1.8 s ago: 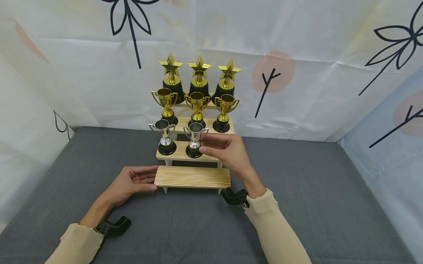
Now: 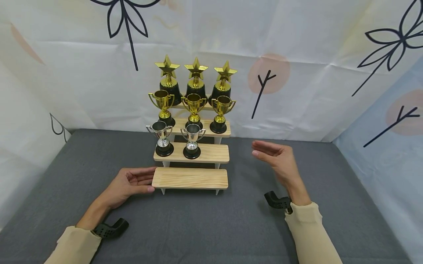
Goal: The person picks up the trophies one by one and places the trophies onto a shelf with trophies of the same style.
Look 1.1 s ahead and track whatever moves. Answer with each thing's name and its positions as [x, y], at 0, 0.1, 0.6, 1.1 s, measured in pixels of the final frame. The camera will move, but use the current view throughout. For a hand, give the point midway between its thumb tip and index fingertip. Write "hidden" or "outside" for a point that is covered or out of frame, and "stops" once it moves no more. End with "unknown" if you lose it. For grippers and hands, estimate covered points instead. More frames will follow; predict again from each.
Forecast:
right hand: [255, 148] [258, 148] [266, 148] [271, 148]

